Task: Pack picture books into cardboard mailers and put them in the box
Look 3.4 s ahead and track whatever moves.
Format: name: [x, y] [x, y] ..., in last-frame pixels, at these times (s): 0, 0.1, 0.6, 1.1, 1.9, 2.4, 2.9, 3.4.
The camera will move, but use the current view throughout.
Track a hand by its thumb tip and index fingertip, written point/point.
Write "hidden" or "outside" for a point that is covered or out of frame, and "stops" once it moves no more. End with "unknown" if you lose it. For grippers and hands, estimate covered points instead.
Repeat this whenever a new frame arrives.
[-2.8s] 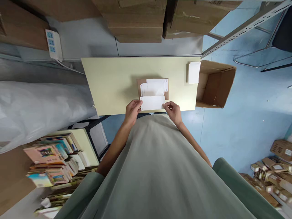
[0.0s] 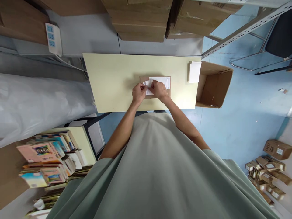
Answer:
small cardboard mailer: [155, 87] [155, 87] [155, 87] [155, 87] [155, 87] [157, 93] [166, 113] [182, 116]
left hand: [146, 87]/[145, 87] [146, 86]/[145, 87] [147, 91]/[144, 89] [147, 95]/[143, 90] [145, 93]/[139, 89] [149, 100]/[146, 98] [155, 113]/[153, 107] [170, 115]/[168, 111]
right hand: [150, 88]/[151, 88] [150, 85]/[151, 88] [147, 85]/[151, 86] [149, 86]/[152, 89] [159, 87]/[162, 90] [167, 99]/[167, 95] [177, 114]/[177, 108] unknown

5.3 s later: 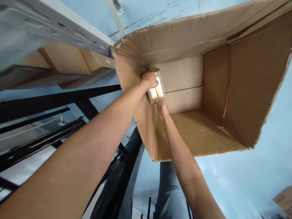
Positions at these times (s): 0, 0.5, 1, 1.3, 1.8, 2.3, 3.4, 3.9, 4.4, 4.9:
small cardboard mailer: [155, 86] [156, 80] [156, 80] [156, 80] [156, 80] hidden hidden hidden hidden hidden
right hand: [159, 98]/[158, 98] [156, 96]/[155, 94] [188, 167]/[179, 152] unknown

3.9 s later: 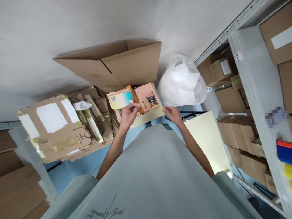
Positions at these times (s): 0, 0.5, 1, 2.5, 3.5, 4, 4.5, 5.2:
blue and yellow picture book: [121, 99] [121, 99] [121, 99] [243, 169] [239, 166] [237, 162] [234, 159] [244, 166]
left hand: [142, 104]/[140, 108] [126, 107]/[127, 109] [122, 107]/[125, 111] [236, 162]/[229, 157] [235, 156]/[226, 153] [235, 160]/[223, 154] [235, 160]/[225, 154] [232, 162]/[228, 159]
right hand: [162, 108]/[163, 109] [132, 105]/[129, 101] [131, 104]/[130, 104] [251, 166]/[242, 164] [248, 163]/[241, 163] [247, 159]/[238, 153] [238, 162]/[234, 154] [247, 169]/[233, 165]

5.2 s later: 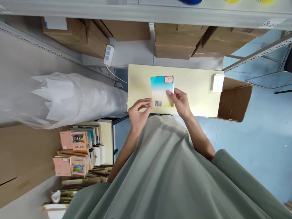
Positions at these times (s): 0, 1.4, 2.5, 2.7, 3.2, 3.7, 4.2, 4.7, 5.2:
blue and yellow picture book: [162, 91] [153, 88] [154, 103] [154, 106] [151, 110] [147, 106] [150, 103] [153, 98] [161, 92]
left hand: [153, 103]/[153, 103] [158, 104]/[157, 103] [149, 110]/[143, 98] [145, 109]/[139, 98] [140, 111]/[131, 114] [137, 110]/[136, 105] [143, 102]/[141, 107] [150, 101]/[149, 102] [158, 104]/[161, 104]
right hand: [167, 90]/[167, 96] [155, 98]/[150, 98] [162, 103]/[162, 99] [161, 107]/[162, 104] [159, 108]/[161, 105] [158, 104]/[155, 101] [159, 100]/[163, 108] [163, 97]/[160, 97] [156, 96]/[155, 95]

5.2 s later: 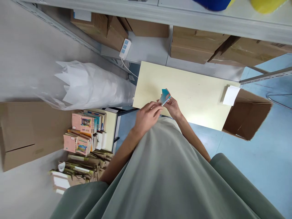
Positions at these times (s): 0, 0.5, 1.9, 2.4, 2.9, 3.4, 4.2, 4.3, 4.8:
blue and yellow picture book: [165, 97] [146, 96] [147, 89] [146, 88] stops
white foam wrapping sheet: hidden hidden hidden hidden hidden [82, 87] [34, 89] [34, 83] [79, 83]
left hand: [159, 109]/[163, 110] [143, 98]/[140, 91] [140, 93]/[142, 87] [128, 96]/[131, 92] [74, 91]/[77, 86] [90, 88]/[90, 88] [40, 93]/[29, 81] [40, 90]/[37, 83] [49, 71]/[71, 75]
right hand: [159, 100]/[159, 98] [150, 96]/[151, 96] [149, 86]/[151, 83] [145, 91]/[146, 89] [110, 89]/[112, 87] [67, 89]/[75, 89] [17, 80]/[31, 81] [6, 75]/[28, 75] [78, 71]/[103, 78]

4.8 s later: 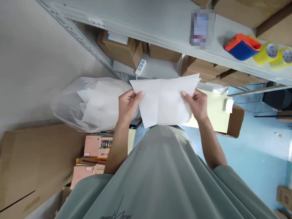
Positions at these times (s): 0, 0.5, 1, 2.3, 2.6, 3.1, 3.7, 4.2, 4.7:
white foam wrapping sheet: [163, 101] [196, 109] [199, 110] [196, 105] [199, 102] [210, 103] [202, 108] [195, 108] [195, 107]
left hand: [145, 92]/[143, 93] [183, 100]/[178, 95] [202, 119]/[202, 114] [189, 104]/[186, 105] [198, 109]/[194, 108] [181, 101]/[181, 104] [188, 101]/[183, 103] [178, 100]/[176, 101] [191, 115]/[190, 108]
right hand: [182, 93]/[182, 96] [209, 104]/[209, 110] [207, 108]/[203, 112] [206, 108]/[206, 108] [201, 104]/[197, 103] [218, 104]/[210, 108] [220, 109]/[216, 111] [213, 110]/[212, 113] [212, 109]/[212, 112]

